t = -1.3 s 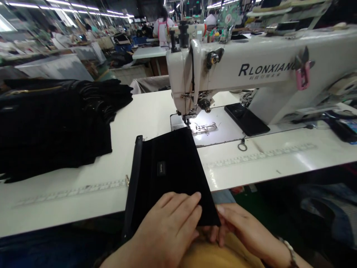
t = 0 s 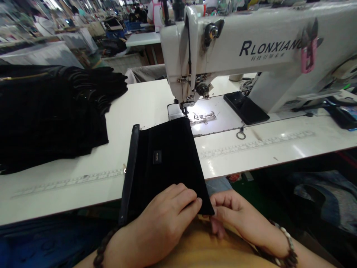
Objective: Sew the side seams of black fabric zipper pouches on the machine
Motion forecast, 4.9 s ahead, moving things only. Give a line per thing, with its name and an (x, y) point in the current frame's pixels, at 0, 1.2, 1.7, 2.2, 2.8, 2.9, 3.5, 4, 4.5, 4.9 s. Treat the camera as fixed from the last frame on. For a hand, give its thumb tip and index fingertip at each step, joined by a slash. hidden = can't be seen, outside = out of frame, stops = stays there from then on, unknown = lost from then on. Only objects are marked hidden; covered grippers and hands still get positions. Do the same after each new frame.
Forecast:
black fabric zipper pouch: (165, 167) (162, 167) (163, 151) (162, 130) (159, 113) (159, 111) (156, 100) stops
left hand: (193, 210)/(203, 204) (194, 211)/(202, 209) (195, 188)/(195, 192) (188, 161)/(188, 164) (182, 133)/(184, 138) (181, 130)/(183, 135) (179, 119)/(180, 120) stops
right hand: (208, 214)/(214, 223) (227, 215)/(207, 216) (217, 177)/(208, 188) (198, 155)/(201, 164) (191, 134)/(195, 141) (191, 133)/(193, 138) (188, 129)/(187, 127) (203, 99)/(206, 109) (201, 96)/(207, 105) (198, 103)/(201, 112)

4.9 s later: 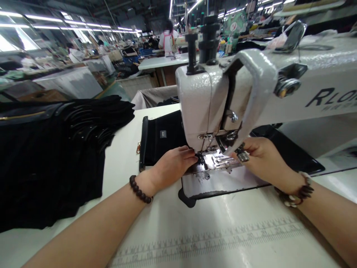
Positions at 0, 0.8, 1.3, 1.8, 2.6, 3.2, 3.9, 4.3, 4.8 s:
black fabric zipper pouch: (166, 137) (153, 161) (149, 180) (160, 218) (156, 238) (161, 248) (161, 197) (160, 173) (157, 156)
left hand: (193, 163)/(196, 162) (167, 175)/(173, 159) (170, 200)/(182, 184) (221, 256)/(218, 240) outside outside (200, 225)/(212, 209) (196, 192)/(204, 184) (193, 173)/(198, 171)
right hand: (224, 151)/(227, 161) (220, 172)/(212, 172) (218, 173)/(214, 174) (220, 174)/(213, 172) outside/(213, 263) outside (229, 225)/(219, 222) (213, 188)/(210, 192) unknown

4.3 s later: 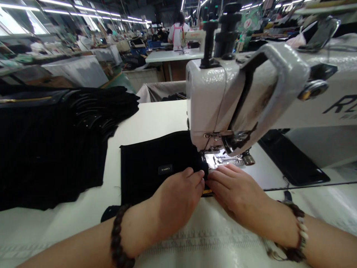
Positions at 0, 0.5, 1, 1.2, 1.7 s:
black fabric zipper pouch: (161, 168) (158, 151) (160, 159) (160, 153) (160, 150)
left hand: (194, 190)/(203, 183) (194, 172)/(198, 170) (194, 186)/(202, 174) (193, 178)/(201, 169) (192, 173)/(200, 164)

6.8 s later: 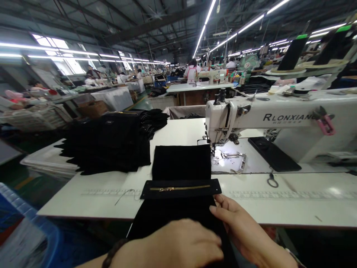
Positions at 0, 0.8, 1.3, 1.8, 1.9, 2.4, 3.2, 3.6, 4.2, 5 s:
black fabric zipper pouch: (180, 197) (192, 220) (203, 216) (209, 226) (201, 221) (197, 214) (196, 219) (194, 218) (181, 219) (178, 204)
right hand: (211, 206)/(204, 196) (214, 238)/(193, 215) (232, 211)/(218, 191) (240, 224)/(238, 226) (218, 206)/(231, 226) (220, 192)/(234, 215) (219, 195)/(242, 216) (218, 196)/(236, 212) (222, 208)/(209, 205) (217, 204)/(209, 204)

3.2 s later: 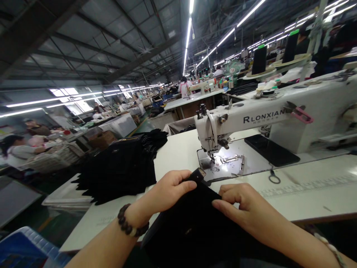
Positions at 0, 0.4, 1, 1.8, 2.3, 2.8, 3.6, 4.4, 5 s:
black fabric zipper pouch: (195, 227) (193, 226) (183, 229) (181, 216) (167, 197) (196, 182) (200, 185) stops
left hand: (197, 184)/(198, 189) (194, 181)/(193, 189) (192, 185)/(191, 191) (195, 181)/(193, 188) (177, 169)/(177, 173) (207, 155)/(209, 154) (209, 156)/(213, 152) stops
right hand: (214, 200)/(236, 217) (213, 202)/(232, 214) (218, 213)/(207, 211) (215, 209)/(209, 211) (186, 189)/(188, 191) (217, 167)/(216, 171) (220, 171)/(220, 174) (222, 172)/(220, 176) (221, 175)/(217, 176)

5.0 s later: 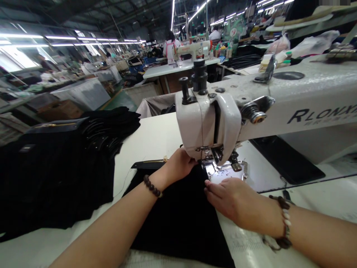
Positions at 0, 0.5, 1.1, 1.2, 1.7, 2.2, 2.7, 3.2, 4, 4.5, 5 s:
black fabric zipper pouch: (177, 212) (169, 208) (167, 193) (168, 192) (165, 192) (158, 190) (157, 192) (162, 193) (165, 194) stops
metal swing-away seam guide: (241, 167) (241, 167) (241, 167) (241, 167) (239, 181) (222, 168) (226, 170) stops
left hand: (195, 157)/(202, 155) (199, 192)/(203, 181) (198, 178)/(200, 170) (198, 177)/(200, 169) (211, 242)/(209, 199) (188, 189)/(192, 200) (193, 200)/(196, 204) (198, 209)/(198, 219) (189, 200)/(198, 201) (202, 229)/(214, 224) (206, 238)/(216, 227)
right hand: (215, 197)/(208, 195) (217, 209)/(208, 204) (213, 191)/(209, 192) (212, 190)/(208, 191) (243, 189)/(239, 187) (217, 178)/(221, 176) (216, 219)/(215, 210) (220, 224)/(218, 221) (226, 241)/(219, 239) (229, 244)/(235, 253) (232, 249)/(237, 250)

